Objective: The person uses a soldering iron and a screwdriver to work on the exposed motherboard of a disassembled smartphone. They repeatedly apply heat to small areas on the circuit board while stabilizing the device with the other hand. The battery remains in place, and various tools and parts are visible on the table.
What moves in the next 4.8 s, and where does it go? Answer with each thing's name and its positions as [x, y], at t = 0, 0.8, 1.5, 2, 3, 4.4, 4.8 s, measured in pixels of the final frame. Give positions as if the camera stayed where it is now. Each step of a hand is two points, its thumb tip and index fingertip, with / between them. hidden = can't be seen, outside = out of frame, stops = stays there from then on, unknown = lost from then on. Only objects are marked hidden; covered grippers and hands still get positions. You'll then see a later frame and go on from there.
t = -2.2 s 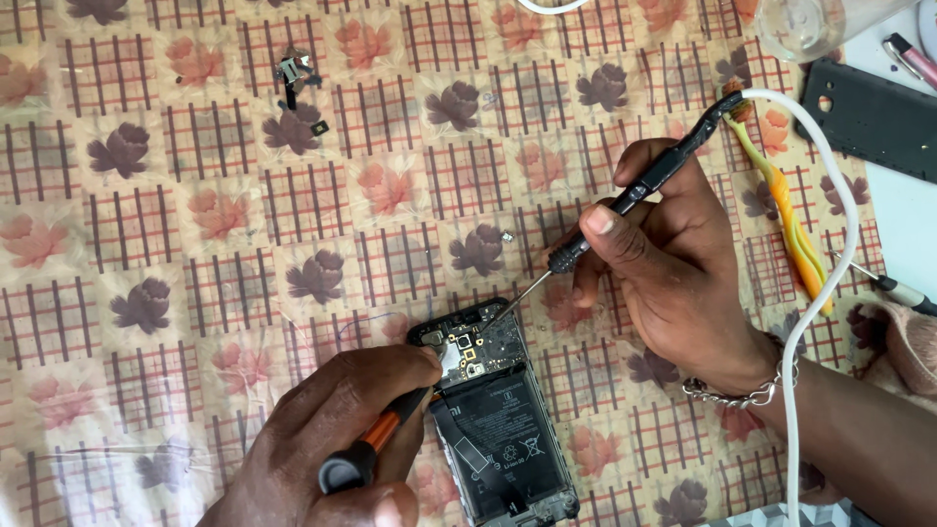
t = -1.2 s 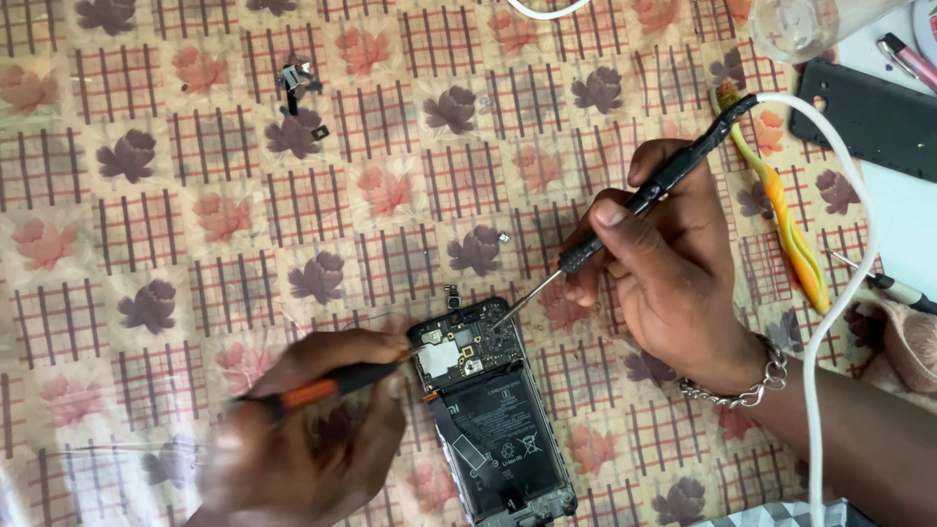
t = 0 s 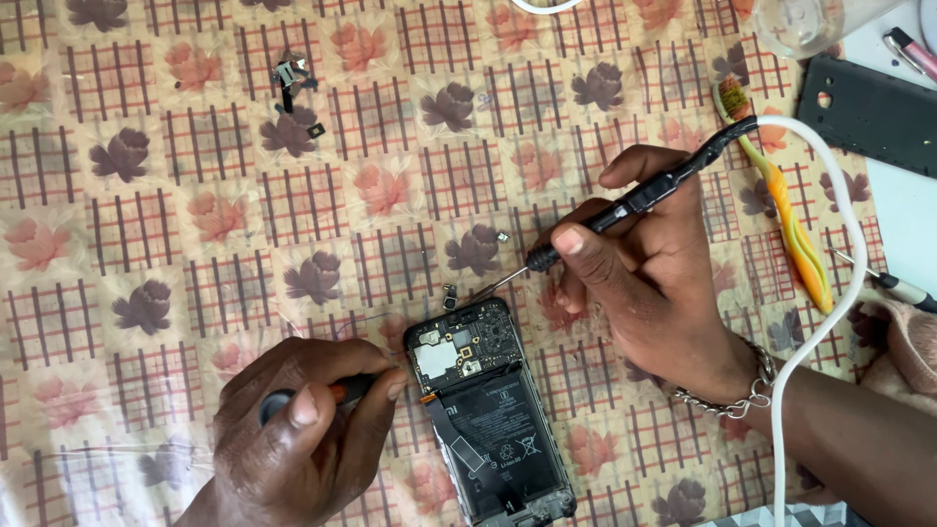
black soldering iron with white cord: [609, 217] [655, 215] [489, 257] [485, 287] [491, 325] [529, 310] [616, 140]
orange and black screwdriver: [340, 391] [301, 405] hidden hidden hidden [439, 407] [422, 392]
left hand: [408, 383]/[312, 381] [368, 365]/[326, 354] [439, 360]/[416, 290] [438, 362]/[427, 294] [429, 373]/[421, 296] [443, 425]/[445, 376] [440, 403]/[429, 350]
right hand: [575, 240]/[606, 188] [620, 229]/[623, 187] [475, 300]/[474, 289] [473, 309]/[473, 281] [478, 351]/[487, 330] [495, 345]/[486, 330] [612, 143]/[626, 137]

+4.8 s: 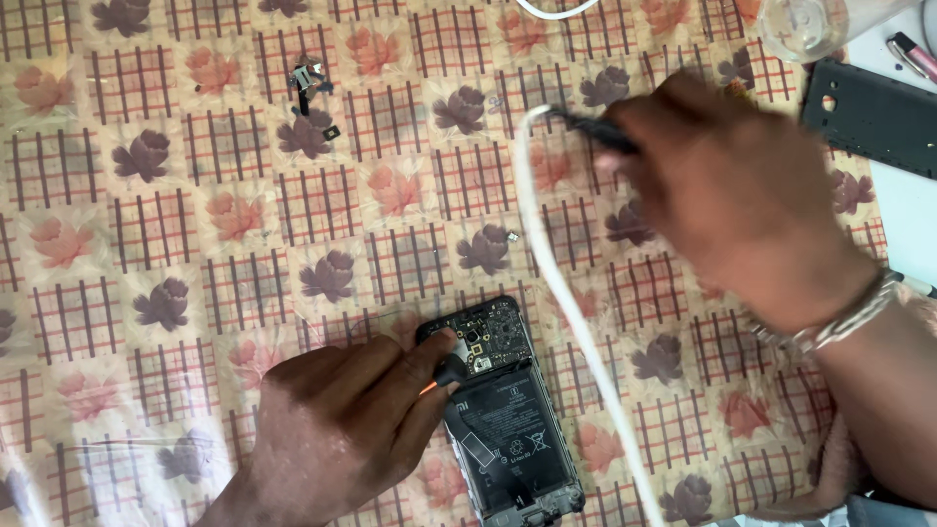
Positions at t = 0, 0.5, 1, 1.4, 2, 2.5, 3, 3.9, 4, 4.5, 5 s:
black soldering iron with white cord: [622, 141] [726, 128] [610, 106] [589, 194] [523, 289] [520, 278] [522, 283] [517, 295] [518, 301] [503, 313] [497, 319]
orange and black screwdriver: [432, 385] [431, 386] [434, 386] [435, 386] [450, 394] [449, 397] [450, 395] [449, 397] [448, 396] [419, 419] [342, 387]
left hand: [449, 396]/[438, 345] [448, 399]/[440, 345] [446, 400]/[442, 348] [447, 399]/[442, 348] [447, 403]/[460, 351] [448, 411]/[457, 355] [445, 405]/[457, 349] [442, 403]/[454, 349] [442, 404]/[453, 347] [439, 407]/[437, 363] [370, 402]/[363, 322]
right hand: [618, 143]/[632, 138] [664, 201]/[655, 155] [648, 208]/[587, 149] [590, 251]/[544, 237] [498, 341]/[479, 319] [505, 347]/[480, 321] [494, 349]/[490, 326] [524, 343]/[487, 328] [522, 343]/[491, 329] [521, 344]/[489, 328] [507, 346]/[488, 332]

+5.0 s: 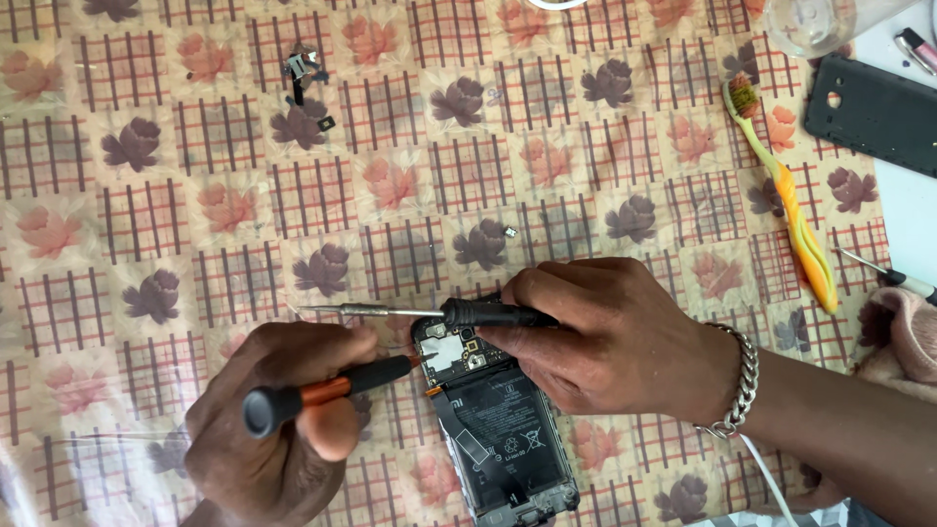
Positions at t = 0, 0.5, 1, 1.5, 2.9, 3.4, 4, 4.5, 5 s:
black soldering iron with white cord: [501, 315] [492, 327] [509, 296] [507, 308] [494, 306] [498, 310] [589, 215] [589, 199] [628, 259]
orange and black screwdriver: [340, 386] [364, 366] [362, 378] [357, 375] [358, 384] [357, 383] [353, 400] [325, 400] [313, 408]
left hand: [369, 404]/[362, 318] [401, 390]/[372, 341] [400, 406]/[370, 349] [390, 396]/[371, 331] [393, 409]/[362, 355] [394, 401]/[367, 344] [404, 424]/[370, 355] [364, 415]/[329, 368] [352, 427]/[314, 359]
right hand: [510, 343]/[491, 329] [513, 348]/[503, 333] [513, 344]/[491, 324] [517, 334]/[486, 321] [509, 332]/[473, 333] [505, 334]/[466, 332] [553, 285]/[535, 261] [589, 261]/[571, 204] [575, 325]/[578, 293]

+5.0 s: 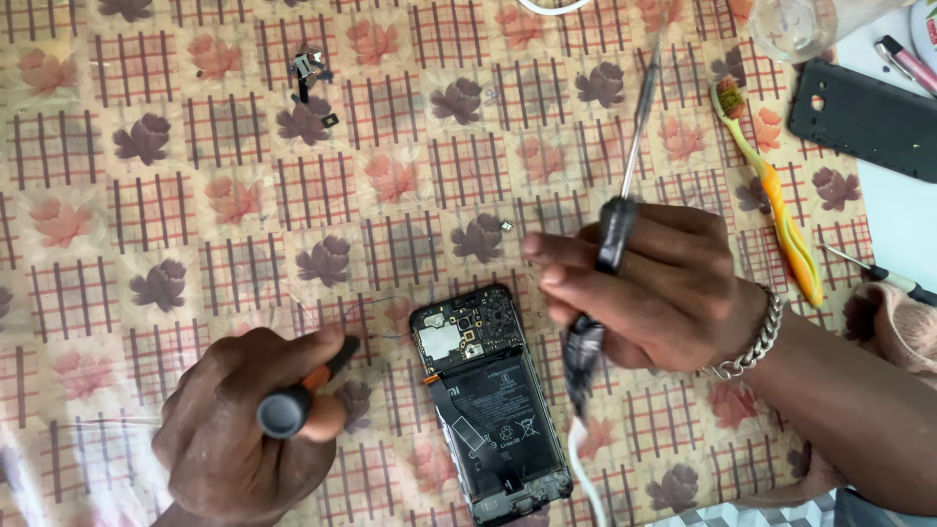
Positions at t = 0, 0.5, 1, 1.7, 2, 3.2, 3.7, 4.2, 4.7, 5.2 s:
black soldering iron with white cord: [612, 242] [622, 220] [615, 227] [613, 223] [605, 228] [602, 229] [601, 229] [602, 229] [606, 227] [609, 224]
orange and black screwdriver: [318, 378] [302, 395] [322, 355] [337, 377] [343, 372] [361, 368] [360, 374] [363, 374] [369, 372] [371, 376]
left hand: [355, 395]/[319, 334] [308, 430]/[278, 365] [337, 378]/[306, 338] [359, 402]/[329, 365] [365, 401]/[337, 361] [392, 381]/[354, 347] [396, 380]/[354, 357] [402, 382]/[354, 357] [412, 394]/[378, 340] [414, 397]/[390, 333]
right hand: [564, 307]/[566, 272] [635, 197]/[602, 233] [615, 205]/[618, 152] [609, 209]/[616, 167] [600, 212]/[603, 176] [596, 216]/[595, 178] [592, 217]/[592, 175] [594, 220]/[592, 176] [599, 215]/[601, 167] [603, 211]/[608, 173]

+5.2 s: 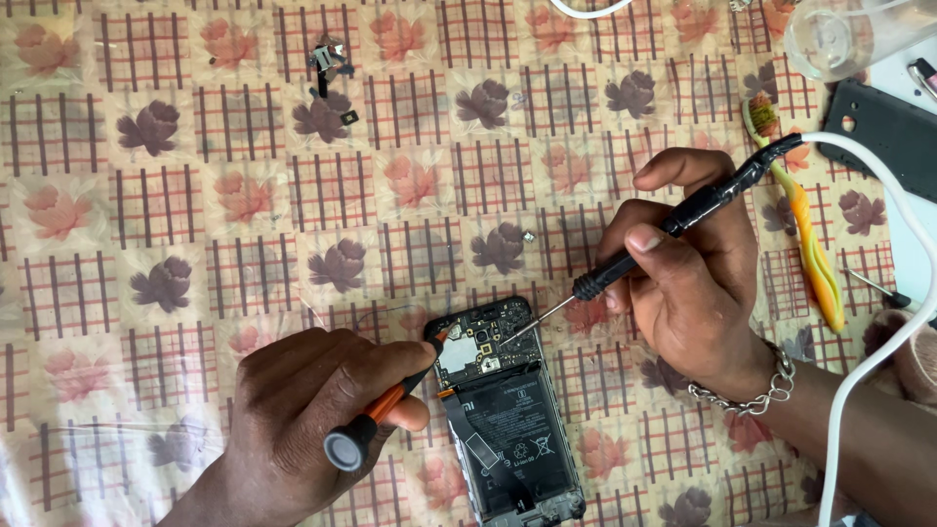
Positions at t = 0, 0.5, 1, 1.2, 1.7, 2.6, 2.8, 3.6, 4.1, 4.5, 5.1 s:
black soldering iron with white cord: [649, 240] [650, 241] [642, 251] [651, 236] [645, 238] [648, 237] [647, 236] [648, 236] [642, 231] [641, 234] [615, 203]
right hand: [644, 227]/[649, 186] [644, 226]/[647, 189] [630, 237]/[634, 195] [652, 225]/[649, 174] [642, 223]/[644, 179] [642, 226]/[644, 184] [643, 224]/[641, 189] [639, 235]/[641, 177] [617, 238]/[622, 218] [589, 262]/[614, 184] [583, 253]/[620, 132]

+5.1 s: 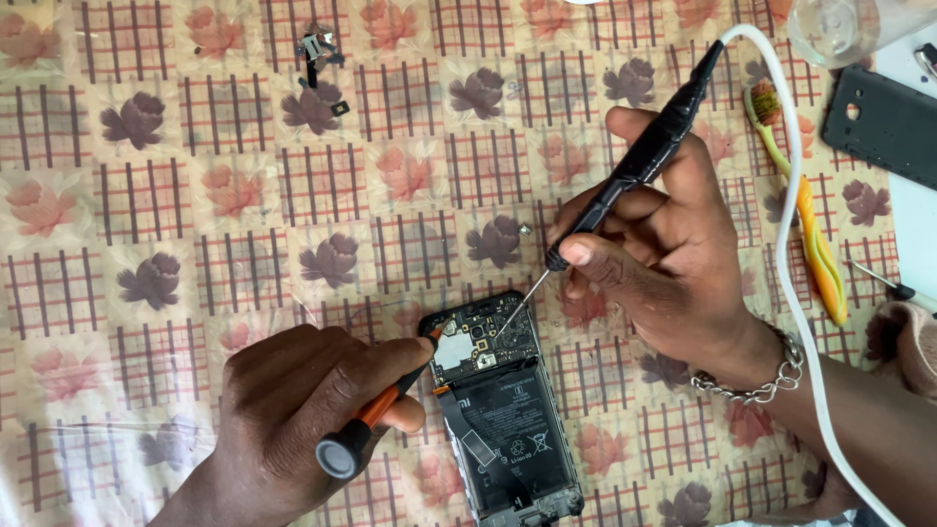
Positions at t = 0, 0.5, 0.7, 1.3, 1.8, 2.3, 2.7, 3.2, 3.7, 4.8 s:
black soldering iron with white cord: [611, 195] [611, 196] [615, 194] [623, 200] [625, 198] [627, 200] [632, 196] stops
orange and black screwdriver: [387, 398] [386, 399] [383, 398] [382, 400] [384, 400] [384, 403] [383, 404] [384, 403] [385, 403] [379, 419]
left hand: [425, 416]/[414, 339] [424, 416]/[414, 341] [422, 414]/[412, 339] [413, 408]/[411, 338] [414, 409]/[412, 338] [412, 412]/[412, 337] [420, 417]/[412, 341] [421, 420]/[412, 342] [432, 417]/[415, 343] [430, 429]/[409, 362]
right hand: [578, 246]/[617, 121] [582, 241]/[608, 120] [596, 233]/[618, 115] [597, 235]/[624, 129] [601, 231]/[624, 128] [601, 234]/[630, 133] [602, 232]/[636, 135] [607, 233]/[639, 132] [603, 235]/[636, 142] [609, 231]/[643, 138]

